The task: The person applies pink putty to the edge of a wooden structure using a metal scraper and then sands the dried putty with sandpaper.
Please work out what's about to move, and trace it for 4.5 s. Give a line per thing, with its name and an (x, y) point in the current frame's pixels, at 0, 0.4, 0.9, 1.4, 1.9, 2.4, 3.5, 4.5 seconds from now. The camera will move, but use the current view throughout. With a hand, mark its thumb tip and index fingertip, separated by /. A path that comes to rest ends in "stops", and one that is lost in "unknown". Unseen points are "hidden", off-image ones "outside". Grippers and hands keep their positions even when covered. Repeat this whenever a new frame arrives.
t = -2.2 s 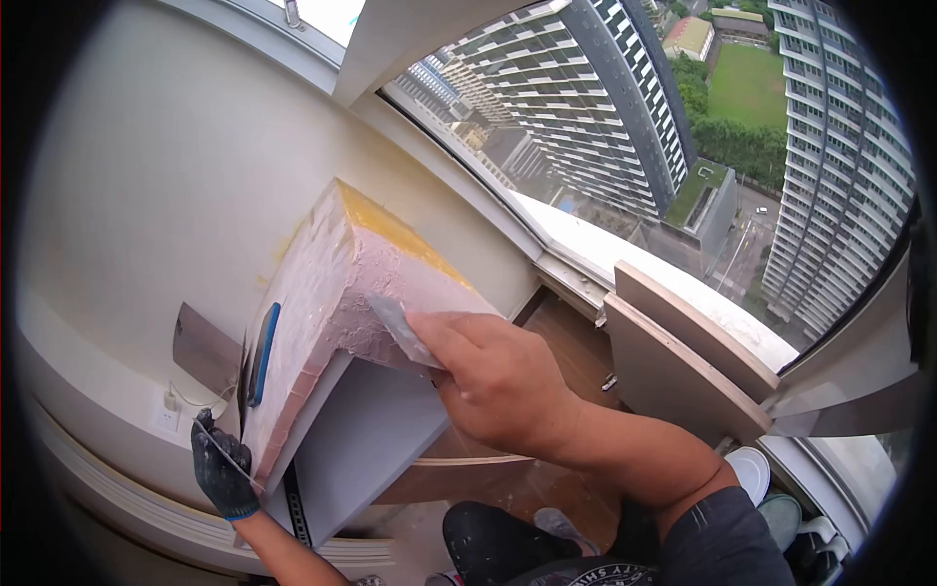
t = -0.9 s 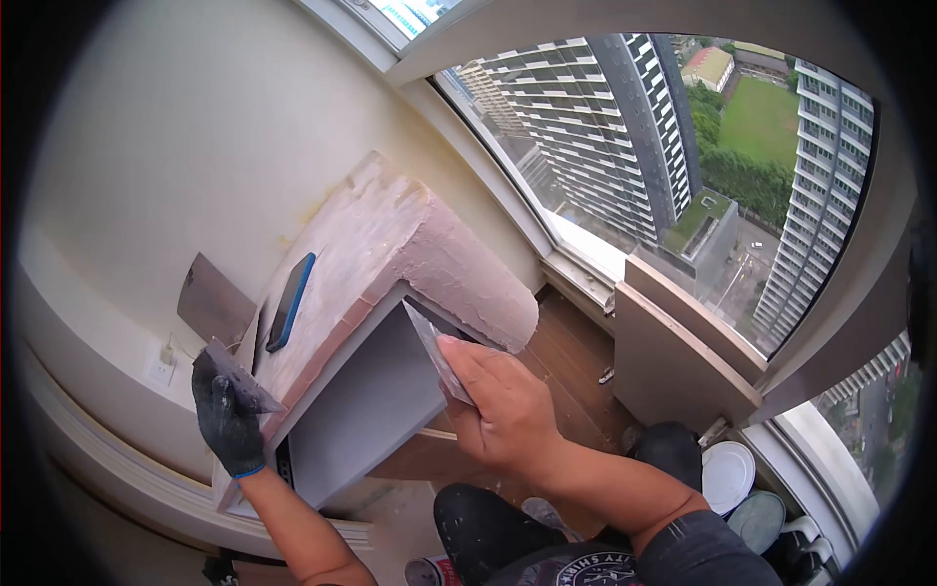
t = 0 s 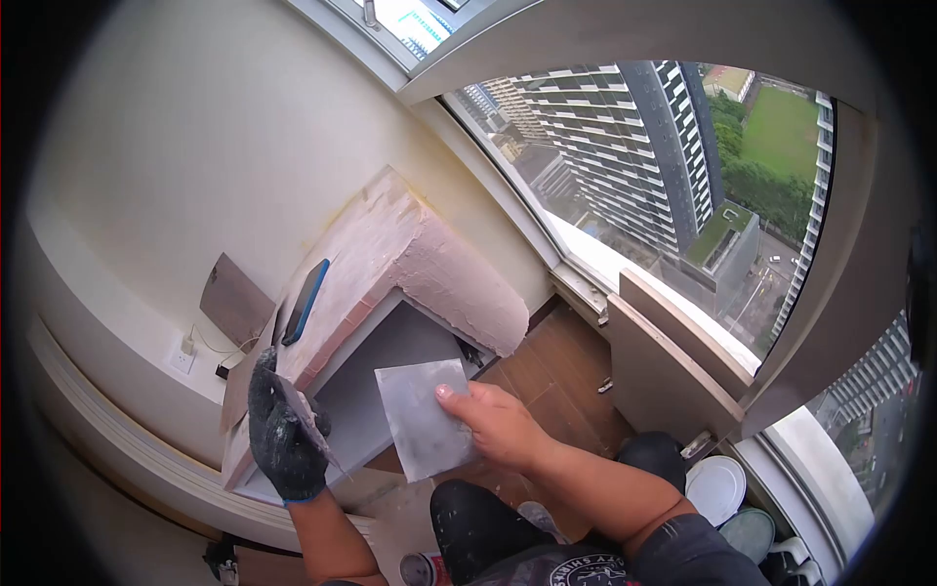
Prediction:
large metal scraper blade: (427, 419) (499, 242) (458, 213) (462, 254) (456, 216) (442, 278) (466, 282) (523, 332)
small metal scraper blade: (307, 422) (261, 388) (254, 375) (257, 378) (255, 381) (256, 381) (256, 385) (424, 409)
left hand: (302, 397)/(276, 369) (254, 379)/(235, 344) (243, 357)/(240, 331) (248, 358)/(237, 333) (246, 360)/(239, 333) (248, 360)/(238, 333) (244, 365)/(237, 335) (410, 426)/(409, 408)
right hand: (439, 388)/(414, 404) (513, 224)/(486, 237) (467, 207)/(461, 212) (481, 268)/(472, 244) (464, 216)/(466, 224) (464, 296)/(455, 266) (479, 315)/(475, 276) (537, 344)/(527, 323)

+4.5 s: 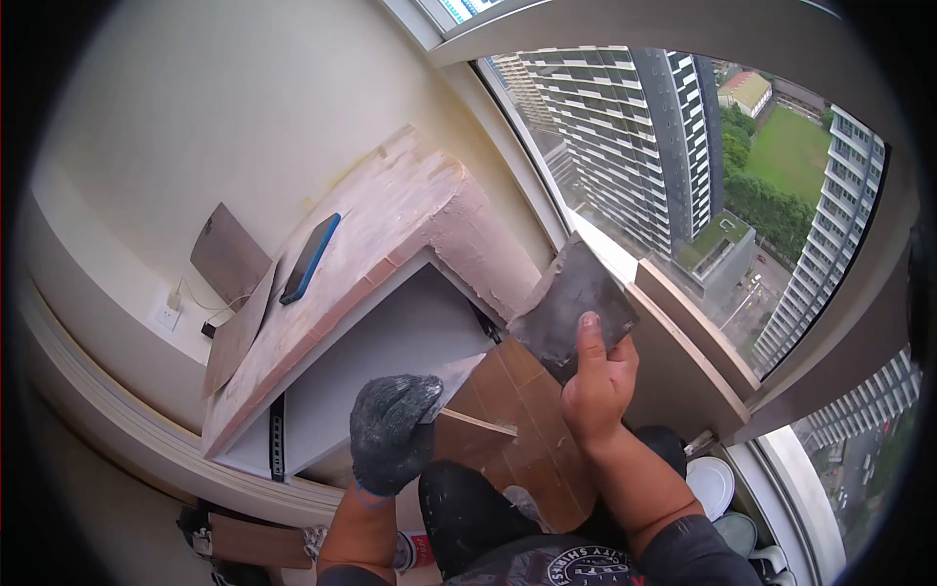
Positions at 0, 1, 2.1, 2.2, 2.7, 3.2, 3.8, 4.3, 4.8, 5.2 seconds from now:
large metal scraper blade: (572, 309) (629, 277) (624, 276) (622, 276) (600, 296) (580, 374) (599, 356) stops
small metal scraper blade: (447, 385) (453, 338) (531, 358) (532, 364) (526, 382) (533, 392) (523, 362) (518, 354) (529, 364) (546, 383)
left hand: (428, 404)/(431, 384) (446, 354)/(441, 337) (523, 365)/(524, 357) (524, 373)/(522, 364) (522, 400)/(516, 383) (533, 427)/(531, 396) (516, 369)/(513, 359) (513, 360)/(513, 347) (525, 384)/(517, 372) (532, 379)/(538, 365)
right hand: (587, 324)/(577, 300) (653, 264)/(638, 268) (644, 265)/(633, 262) (642, 266)/(631, 263) (610, 282)/(598, 278) (581, 365)/(584, 372) (601, 342)/(596, 347) (608, 336)/(600, 337) stops

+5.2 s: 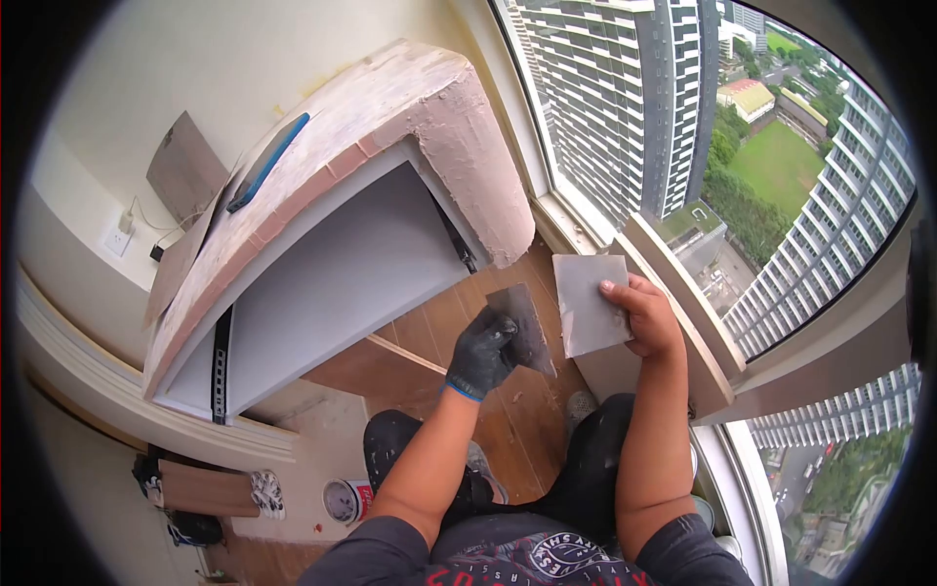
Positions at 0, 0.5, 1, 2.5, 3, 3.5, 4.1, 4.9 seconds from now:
large metal scraper blade: (593, 303) (610, 301) (610, 300) (536, 345) (553, 319) (564, 322) (501, 393) (461, 327)
small metal scraper blade: (521, 328) (525, 309) (522, 271) (753, 567) outside (461, 403) (436, 344) (409, 167)
left hand: (506, 321)/(514, 306) (523, 319)/(509, 311) (527, 279)/(516, 268) (715, 576)/(768, 569) outside (444, 435)/(478, 425) (408, 321)/(413, 274) (364, 210)/(381, 131)
right hand: (604, 284)/(588, 280) (628, 279)/(602, 263) (626, 279)/(600, 264) (526, 345)/(545, 324) (550, 310)/(570, 301) (604, 316)/(578, 306) (526, 345)/(495, 354) (489, 310)/(465, 323)

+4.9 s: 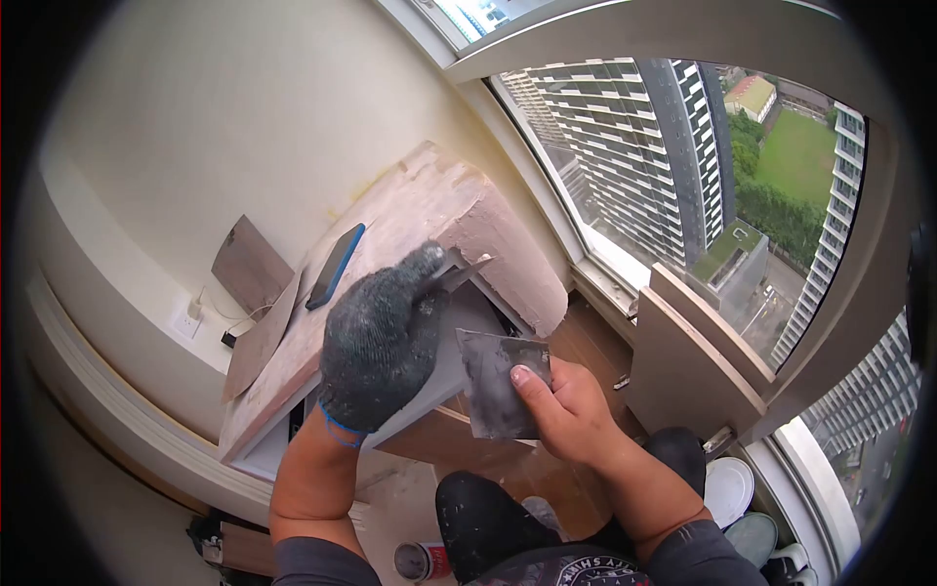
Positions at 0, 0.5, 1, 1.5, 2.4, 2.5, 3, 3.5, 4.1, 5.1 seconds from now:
large metal scraper blade: (505, 384) (570, 337) (593, 319) (606, 309) stops
small metal scraper blade: (454, 280) (461, 187) (462, 198) (493, 188) (480, 229) (477, 227) (514, 182) (487, 205) (520, 174) (462, 158)
left hand: (428, 311)/(432, 259) (438, 186)/(455, 134) (467, 184)/(494, 167) (492, 153)/(518, 147) (504, 187)/(508, 182) (507, 183)/(505, 179) (519, 156)/(536, 149) (477, 189)/(495, 183) (526, 148)/(541, 143) (469, 158)/(498, 113)
right hand: (522, 369)/(508, 381) (588, 318)/(568, 328) (615, 298)/(591, 303) (631, 288)/(606, 294) (627, 291)/(605, 287) (625, 291)/(605, 288) (631, 284)/(608, 292) stops

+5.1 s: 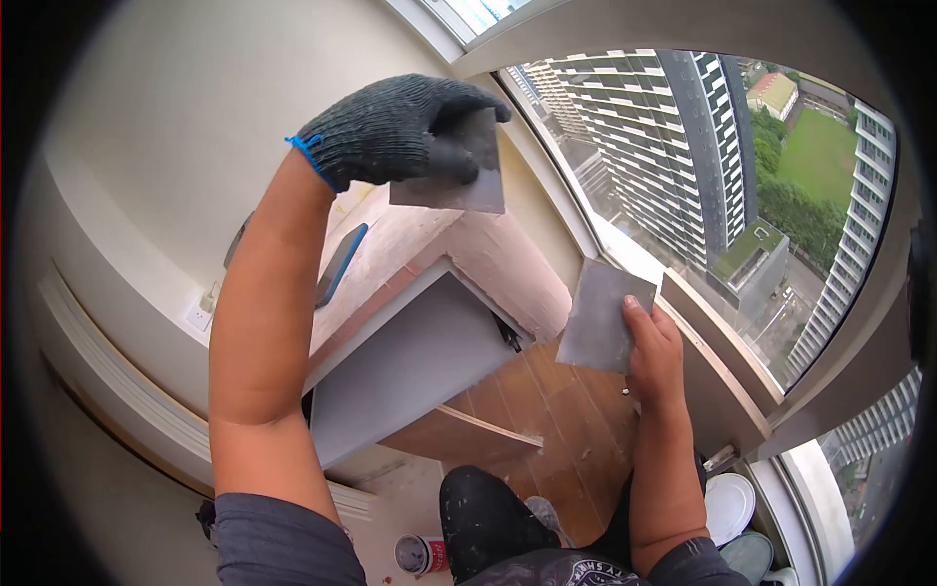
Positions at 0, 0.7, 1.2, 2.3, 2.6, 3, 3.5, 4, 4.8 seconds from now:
large metal scraper blade: (605, 318) (490, 432) (466, 426) (469, 494) (429, 484) (357, 509) (355, 548) (445, 464) (472, 452)
small metal scraper blade: (452, 166) (435, 389) (392, 467) (448, 515) (432, 542) (331, 547) (312, 535) (284, 495) (278, 481)
left hand: (458, 166)/(491, 115) (432, 348)/(424, 315) (397, 473)/(380, 455) (429, 485)/(434, 484) (428, 535)/(416, 523) (339, 557)/(327, 548) (318, 542)/(308, 536) (281, 499)/(283, 495) (273, 483)/(272, 479)
right hand: (631, 298)/(609, 303) (505, 387)/(476, 396) (482, 398)/(461, 401) (463, 470)/(459, 478) (427, 466)/(413, 467) (353, 498)/(355, 491) (349, 547)/(364, 548) (436, 454)/(442, 447) (466, 440)/(468, 436)

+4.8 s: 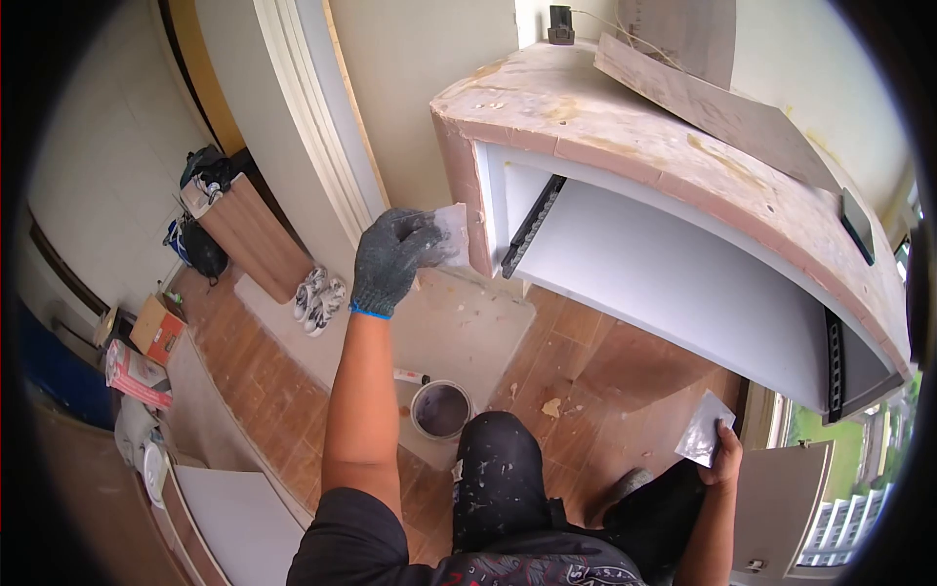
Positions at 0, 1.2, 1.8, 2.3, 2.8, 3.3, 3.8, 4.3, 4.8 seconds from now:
small metal scraper blade: (442, 236) (447, 231) (445, 229) (480, 238) (478, 207) (446, 241) (457, 234) stops
left hand: (431, 233)/(428, 222) (434, 220)/(423, 213) (432, 219)/(421, 209) (471, 254)/(469, 238) (465, 222)/(462, 205) (427, 238)/(421, 224) (441, 224)/(434, 211) (438, 236)/(432, 224) (442, 230)/(436, 216)

